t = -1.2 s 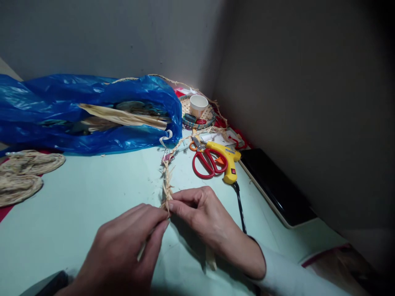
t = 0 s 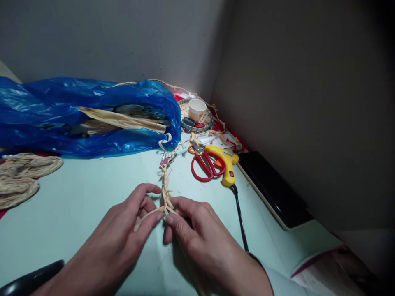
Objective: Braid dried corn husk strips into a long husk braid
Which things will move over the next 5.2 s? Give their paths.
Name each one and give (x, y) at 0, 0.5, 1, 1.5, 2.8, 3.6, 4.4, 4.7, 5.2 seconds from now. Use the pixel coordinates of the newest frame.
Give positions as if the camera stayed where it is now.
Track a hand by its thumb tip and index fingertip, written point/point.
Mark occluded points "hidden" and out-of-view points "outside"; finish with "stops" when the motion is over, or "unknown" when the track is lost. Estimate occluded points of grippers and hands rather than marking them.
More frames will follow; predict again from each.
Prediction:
corn husk braid: (166, 197) (167, 199) (165, 205) (160, 205) (163, 201) (162, 202) (158, 203) (161, 203) (162, 208)
left hand: (167, 206)/(165, 197) (168, 206)/(165, 220) (169, 210)/(160, 226) (168, 220)/(160, 232) (149, 211)/(154, 221) (168, 219)/(162, 231) (163, 224)/(159, 239) (159, 224)/(157, 240) (146, 264)/(168, 253)
right hand: (168, 213)/(165, 233) (169, 220)/(169, 225) (171, 247)/(159, 243) (164, 222)/(163, 233) (163, 216)/(161, 233) (165, 242)/(158, 241) (162, 217)/(160, 239) (161, 219)/(163, 242) (163, 223)/(179, 247)

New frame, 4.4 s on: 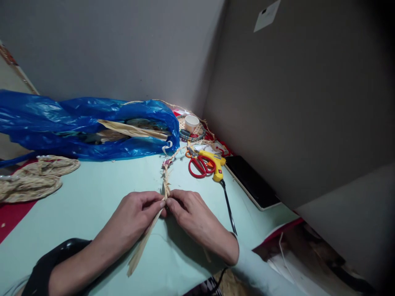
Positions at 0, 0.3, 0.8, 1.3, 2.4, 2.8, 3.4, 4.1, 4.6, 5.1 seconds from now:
left hand: (170, 203)/(167, 216) (167, 204)/(165, 218) (160, 228)/(174, 226) (169, 204)/(160, 211) (171, 200)/(161, 211) (169, 200)/(161, 214) (170, 204)/(162, 215) (165, 245)/(178, 248) (178, 201)/(172, 209) (174, 204)/(169, 214)
right hand: (169, 199)/(168, 214) (168, 200)/(170, 217) (170, 201)/(183, 217) (169, 203)/(171, 218) (180, 211)/(175, 219) (171, 240)/(160, 224) (168, 203)/(165, 216) (169, 203)/(164, 224) (171, 206)/(169, 228) (179, 216)/(173, 226)

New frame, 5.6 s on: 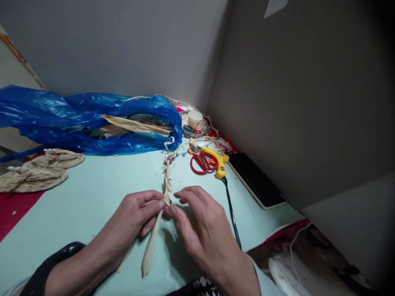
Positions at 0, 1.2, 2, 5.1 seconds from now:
left hand: (170, 199)/(169, 206) (169, 241)/(175, 234) (176, 203)/(172, 220) (171, 207)/(167, 214)
right hand: (172, 208)/(169, 204) (169, 199)/(164, 215) (180, 215)/(174, 223) unknown

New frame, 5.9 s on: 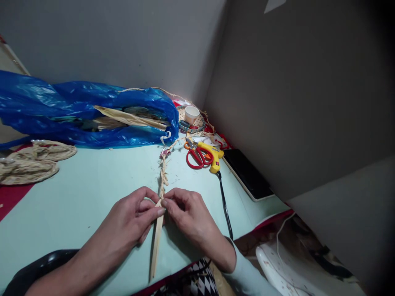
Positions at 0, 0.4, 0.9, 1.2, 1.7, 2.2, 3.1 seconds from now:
left hand: (166, 202)/(160, 210) (164, 218)/(172, 218) (172, 193)/(168, 201) (175, 203)/(168, 214) (170, 202)/(170, 211) (173, 209)/(172, 212) (161, 245)/(175, 223)
right hand: (164, 200)/(158, 209) (166, 199)/(160, 210) (168, 200)/(163, 207) (169, 205)/(160, 213) (167, 231)/(158, 217) (166, 199)/(161, 209) (167, 203)/(157, 219)

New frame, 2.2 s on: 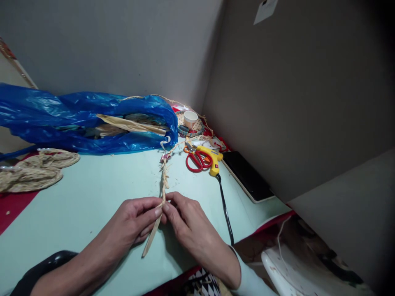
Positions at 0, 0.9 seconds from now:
left hand: (173, 212)/(172, 215) (161, 248)/(175, 226)
right hand: (166, 203)/(161, 213) (167, 206)/(157, 222)

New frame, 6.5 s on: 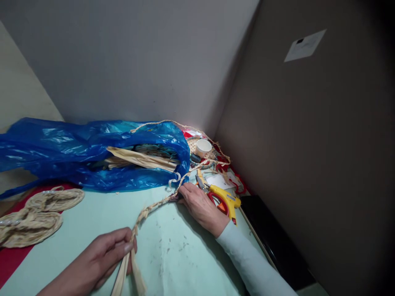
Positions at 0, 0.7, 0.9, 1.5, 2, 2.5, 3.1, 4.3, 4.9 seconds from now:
corn husk braid: (145, 214) (166, 184) (168, 184) (167, 183) (167, 183) (175, 192) (168, 189) (170, 186) (170, 191)
left hand: (144, 239)/(128, 256) (169, 197)/(162, 205) (168, 199)/(164, 209) (167, 203)/(162, 202) (164, 199)/(165, 207) (181, 211)/(168, 218) (175, 204)/(166, 210) (169, 195)/(167, 205) (176, 206)/(174, 219)
right hand: (183, 196)/(180, 202) (184, 197)/(180, 202) (184, 197)/(180, 202) (183, 196)/(179, 201) (183, 196)/(179, 200) (184, 197)/(178, 197) (184, 199)/(177, 191) (178, 195)/(180, 198) (185, 198)/(177, 197)

